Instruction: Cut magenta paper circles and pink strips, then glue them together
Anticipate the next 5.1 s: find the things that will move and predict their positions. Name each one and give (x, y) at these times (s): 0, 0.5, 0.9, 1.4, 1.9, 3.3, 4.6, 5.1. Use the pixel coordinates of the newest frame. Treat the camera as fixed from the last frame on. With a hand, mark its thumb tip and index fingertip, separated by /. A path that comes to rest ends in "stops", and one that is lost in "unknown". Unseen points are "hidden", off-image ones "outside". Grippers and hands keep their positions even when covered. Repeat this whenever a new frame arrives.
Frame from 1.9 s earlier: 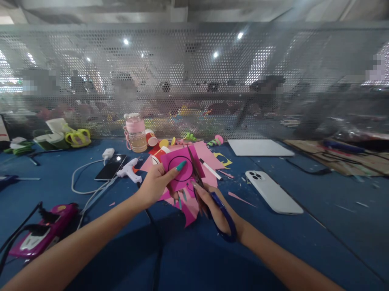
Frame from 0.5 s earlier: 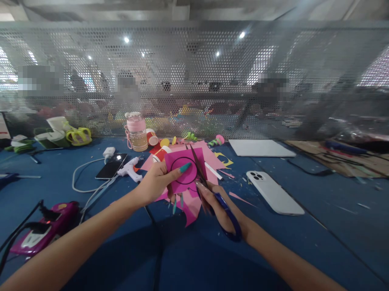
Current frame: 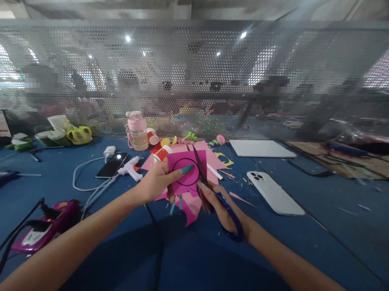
magenta paper with a drawn circle: (185, 171) (185, 173) (186, 174) (184, 175) (184, 176) (179, 178) (183, 166) (186, 167)
left hand: (190, 170)/(182, 186) (189, 171)/(179, 186) (191, 173)/(178, 192) (190, 177)/(174, 193) (191, 179)/(174, 194) (186, 180)/(160, 191) (191, 171)/(183, 179) (192, 173)/(187, 180)
right hand: (199, 179)/(206, 200) (199, 182)/(207, 201) (199, 184)/(202, 203) (196, 184)/(204, 206) (197, 184)/(204, 205) (194, 190)/(205, 206) (199, 183)/(200, 202) (203, 182)/(202, 201)

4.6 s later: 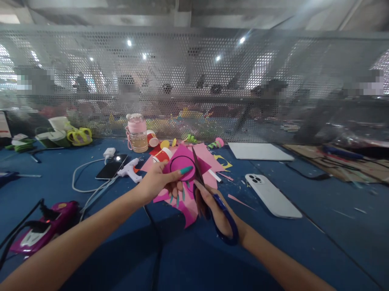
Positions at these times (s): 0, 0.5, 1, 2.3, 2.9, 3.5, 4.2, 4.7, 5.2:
magenta paper with a drawn circle: (182, 168) (185, 169) (185, 170) (183, 172) (181, 172) (180, 176) (179, 178) (176, 180) (182, 171)
left hand: (190, 173)/(183, 181) (191, 175)/(186, 182) (192, 175)/(186, 181) (192, 176)/(180, 189) (190, 180)/(176, 187) (193, 187)/(175, 192) (186, 186)/(171, 199) (184, 187)/(169, 197) (187, 167)/(183, 174)
right hand: (198, 185)/(199, 204) (202, 184)/(201, 203) (202, 185)/(199, 201) (202, 188)/(200, 201) (199, 188)/(201, 203) (200, 188)/(203, 208) (198, 191)/(202, 208) (192, 192)/(200, 207) (202, 185)/(201, 204)

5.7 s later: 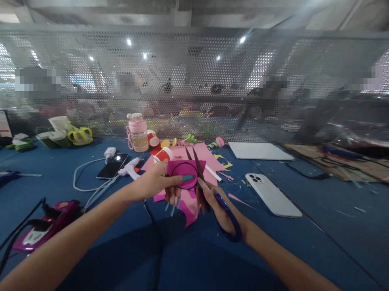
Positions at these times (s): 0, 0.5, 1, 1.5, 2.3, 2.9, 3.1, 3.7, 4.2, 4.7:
magenta paper with a drawn circle: (184, 175) (180, 162) (183, 166) (183, 167) (184, 168) (182, 168) (182, 168) (181, 170) stops
left hand: (194, 181)/(180, 193) (190, 165)/(178, 182) (191, 169)/(183, 191) (191, 169)/(182, 191) (191, 171)/(183, 191) (190, 171)/(179, 190) (190, 169)/(179, 189) (189, 173)/(176, 189) stops
right hand: (202, 183)/(202, 202) (206, 185)/(198, 204) (207, 185)/(199, 207) (206, 185)/(203, 205) (207, 185)/(204, 203) (202, 185)/(199, 201) (201, 185)/(203, 203) (203, 187)/(203, 208) (206, 188)/(201, 206) (205, 191)/(202, 206)

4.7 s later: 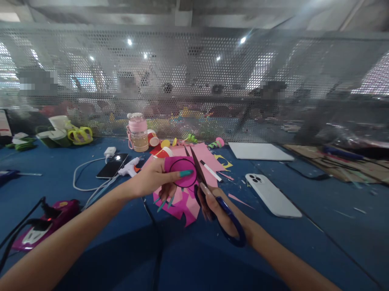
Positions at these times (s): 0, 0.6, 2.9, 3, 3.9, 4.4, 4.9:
left hand: (191, 175)/(175, 191) (191, 179)/(172, 193) (197, 174)/(187, 191) (197, 174)/(187, 191) (197, 174)/(187, 193) stops

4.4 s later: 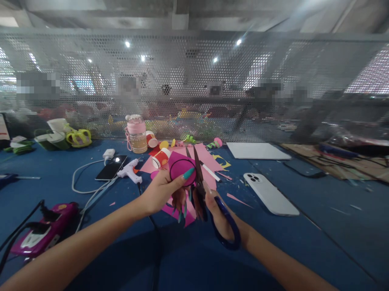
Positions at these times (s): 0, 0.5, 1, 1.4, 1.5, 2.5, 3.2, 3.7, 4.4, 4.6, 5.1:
left hand: (195, 173)/(186, 197) (196, 174)/(187, 196) (195, 173)/(179, 198) (191, 174)/(178, 197) (191, 174)/(178, 197) (189, 174)/(174, 196) (191, 177)/(174, 199) (192, 177)/(174, 201) (192, 180)/(171, 201) (189, 182)/(163, 203) (185, 182)/(158, 203)

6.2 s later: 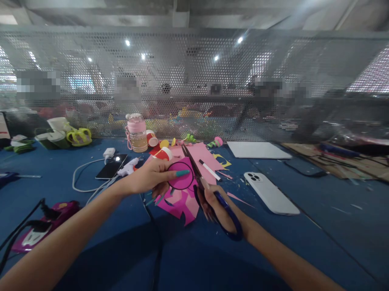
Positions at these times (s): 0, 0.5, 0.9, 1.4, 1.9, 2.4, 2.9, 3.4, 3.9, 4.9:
magenta paper with a drawn circle: (180, 175) (175, 177) (170, 178) (171, 178) (170, 177) (169, 185) (168, 188) (179, 163) (184, 164) (184, 164)
blue-handled scissors: (207, 191) (206, 192) (205, 192) (202, 195) (204, 191) (202, 198) (202, 201) (207, 188) stops
left hand: (185, 175)/(168, 182) (180, 179)/(160, 185) (174, 181)/(154, 184) (174, 180)/(155, 187) (175, 179)/(155, 184) (174, 187)/(155, 191) (175, 190)/(153, 192) (185, 170)/(174, 175) (192, 172)/(181, 178) (193, 172)/(180, 179)
right hand: (203, 185)/(205, 206) (203, 185)/(206, 208) (200, 189)/(206, 208) (200, 190)/(201, 213) (201, 185)/(206, 206) (199, 193)/(204, 214) (197, 196)/(210, 217) (209, 182)/(199, 199) (208, 186)/(201, 202) (206, 183)/(205, 202)

